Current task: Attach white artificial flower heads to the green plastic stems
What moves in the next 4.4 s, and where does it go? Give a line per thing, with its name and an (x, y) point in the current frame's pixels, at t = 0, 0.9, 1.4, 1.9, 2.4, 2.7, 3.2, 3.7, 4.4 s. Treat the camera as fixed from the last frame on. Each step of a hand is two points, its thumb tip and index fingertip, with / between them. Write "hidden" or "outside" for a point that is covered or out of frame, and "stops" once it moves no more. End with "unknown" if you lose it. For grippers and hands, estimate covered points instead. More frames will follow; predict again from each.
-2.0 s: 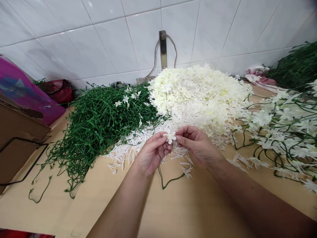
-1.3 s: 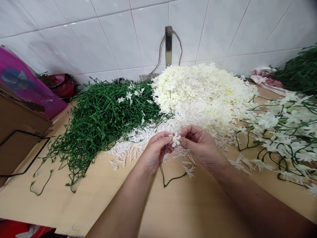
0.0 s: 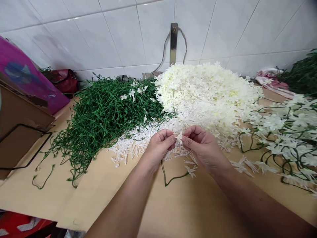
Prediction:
green stem with a white blossom: (166, 184) (166, 184) (169, 184) (167, 168) (161, 166) (160, 167) (162, 167) (158, 169) (156, 171)
white flower head: (179, 138) (179, 139) (182, 143) (179, 147) (177, 144) (177, 144) (174, 144) (171, 148) (172, 149)
left hand: (180, 136)/(175, 139) (182, 136)/(178, 138) (167, 166)/(163, 168) (174, 149)/(171, 146) (176, 146)/(170, 147) (174, 147)/(169, 148) (173, 145)/(168, 148) (172, 146)/(166, 149) (169, 145)/(165, 150)
right hand: (179, 137)/(186, 137) (177, 140)/(183, 138) (179, 143)/(182, 144) (179, 148)/(182, 149) (179, 144)/(181, 147) (178, 144)/(182, 147) (174, 145)/(178, 146) (170, 148)/(174, 149) (170, 148)/(172, 150)

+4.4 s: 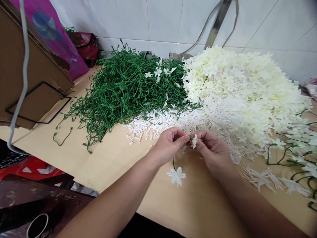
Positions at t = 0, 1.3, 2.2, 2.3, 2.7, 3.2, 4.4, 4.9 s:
left hand: (193, 136)/(186, 140) (191, 135)/(190, 140) (187, 140)/(184, 143) (187, 138)/(184, 142) (189, 136)/(188, 139) (189, 136)/(187, 141) (191, 134)/(186, 139) (193, 135)/(188, 140)
right hand: (193, 139)/(193, 142) (194, 139)/(196, 140) (186, 142)/(189, 143) (188, 140)/(190, 142) (190, 142)/(194, 139) (190, 139)/(193, 144) (198, 136)/(194, 137) (196, 139)/(197, 140)

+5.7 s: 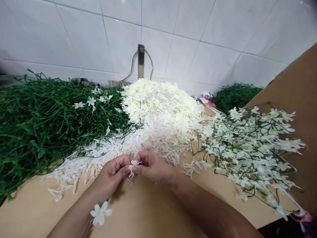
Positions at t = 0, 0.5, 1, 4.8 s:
white flower head: (133, 167) (132, 170) (244, 131) hidden
left hand: (135, 166)/(128, 173) (135, 166)/(126, 174) (120, 154)/(123, 156) unknown
right hand: (127, 174)/(135, 167) (123, 177)/(134, 169) (236, 133)/(236, 134) unknown

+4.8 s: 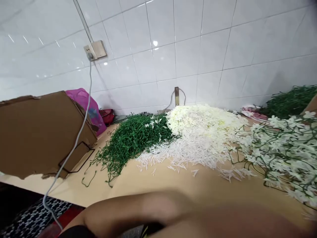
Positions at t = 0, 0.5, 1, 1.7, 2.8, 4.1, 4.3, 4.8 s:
bent green plastic stem: hidden hidden hidden (173, 134) (171, 175) (177, 186) (172, 179) (178, 165)

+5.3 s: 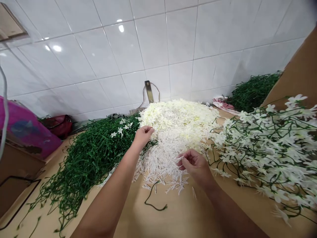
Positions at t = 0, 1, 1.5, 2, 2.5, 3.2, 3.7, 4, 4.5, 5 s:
white flower head: hidden (167, 165) (158, 161) (159, 162) (156, 161) (168, 172) (169, 172) (171, 173) stops
cream flower petals: hidden (168, 164) (168, 164) (180, 156) hidden hidden hidden hidden hidden hidden
left hand: (156, 130)/(154, 133) (166, 163)/(165, 169) (159, 162)/(159, 159) (158, 162)/(158, 162) (158, 162)/(157, 160) (168, 172)/(167, 171) (169, 172)/(166, 170) (170, 174)/(170, 174) (169, 175)/(169, 175) (170, 172)/(170, 170)
right hand: (179, 158)/(184, 161) (167, 166)/(170, 170) (168, 165)/(171, 172) (179, 158)/(180, 162) (190, 186)/(194, 186) (172, 175)/(172, 177) (175, 175)/(173, 175) (175, 176)/(175, 175) (174, 177)/(176, 177) (176, 176)/(176, 173)

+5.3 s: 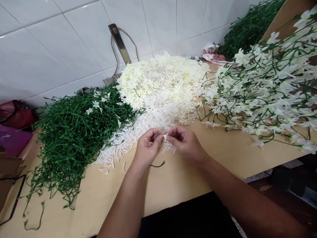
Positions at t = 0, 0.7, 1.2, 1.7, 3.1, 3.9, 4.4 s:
bent green plastic stem: (153, 165) (153, 165) (149, 165) (150, 169) (148, 174) (149, 170) (134, 176)
white flower head: (165, 137) (167, 139) (164, 145) (158, 148) (158, 151) (157, 146) (145, 153)
left hand: (165, 136)/(164, 136) (156, 142)/(156, 143) (150, 147)/(152, 149) (156, 148)/(156, 148) (157, 148)/(154, 154) (155, 144)/(154, 149) (141, 152)/(140, 157)
right hand: (166, 138)/(168, 136) (166, 140)/(170, 139) (161, 146)/(165, 145) (157, 149)/(163, 149) (156, 153)/(161, 152) (155, 149)/(159, 147) (160, 158)/(159, 156)

